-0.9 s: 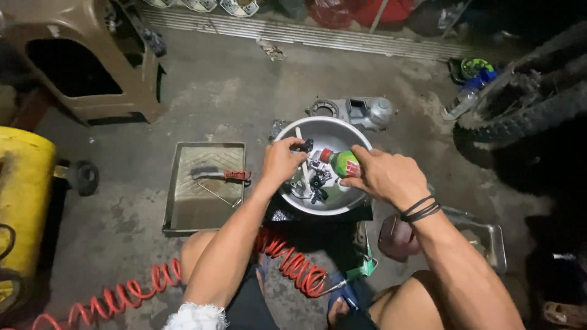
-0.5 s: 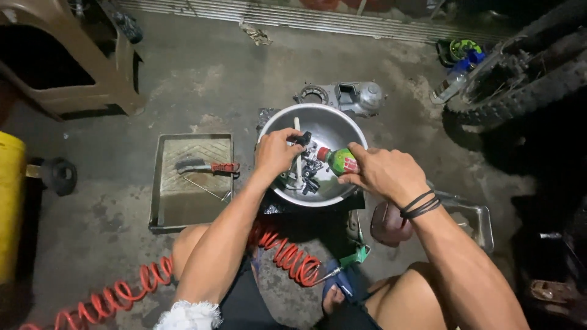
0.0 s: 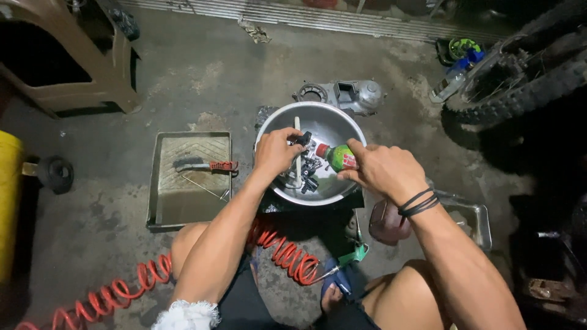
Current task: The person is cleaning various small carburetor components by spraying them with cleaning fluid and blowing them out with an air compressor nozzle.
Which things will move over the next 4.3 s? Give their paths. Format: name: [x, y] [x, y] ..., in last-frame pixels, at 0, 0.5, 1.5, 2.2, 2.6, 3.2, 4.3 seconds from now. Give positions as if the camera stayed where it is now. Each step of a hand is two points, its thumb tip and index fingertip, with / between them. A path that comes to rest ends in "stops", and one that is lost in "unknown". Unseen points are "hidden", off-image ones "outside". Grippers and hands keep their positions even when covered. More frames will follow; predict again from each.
green plastic bottle with red cap: [344, 159] [344, 160] [341, 147] [330, 141] stops
left hand: [298, 150]/[300, 138] [300, 150]/[302, 138] [307, 151]/[304, 141] [309, 147]/[305, 138] stops
right hand: [344, 174]/[351, 146] [344, 174]/[353, 146] [353, 162]/[353, 132] [348, 152]/[360, 125] [346, 154]/[362, 128] [345, 150]/[359, 124] [342, 154]/[367, 129]

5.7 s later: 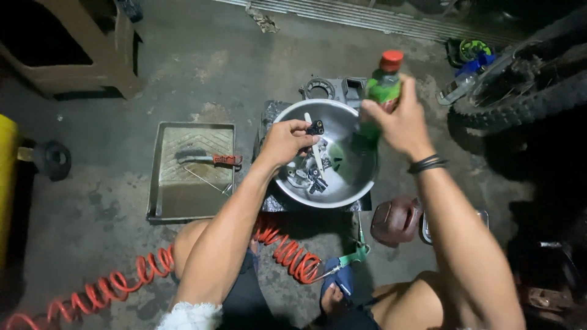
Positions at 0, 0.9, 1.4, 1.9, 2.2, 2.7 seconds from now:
green plastic bottle with red cap: [378, 103] [349, 119] [319, 110] stops
white toothbrush: [316, 151] [316, 151] [316, 151] [320, 145] [358, 140] [338, 147]
left hand: [318, 139]/[311, 127] [314, 143]/[308, 132] [314, 143]/[308, 134] [313, 143]/[309, 133] [308, 146]/[303, 135] [315, 156]/[311, 141]
right hand: [363, 103]/[389, 76] [335, 127]/[363, 96] [331, 131]/[356, 95] [322, 162]/[324, 146] [366, 146]/[370, 160] [350, 153]/[363, 168]

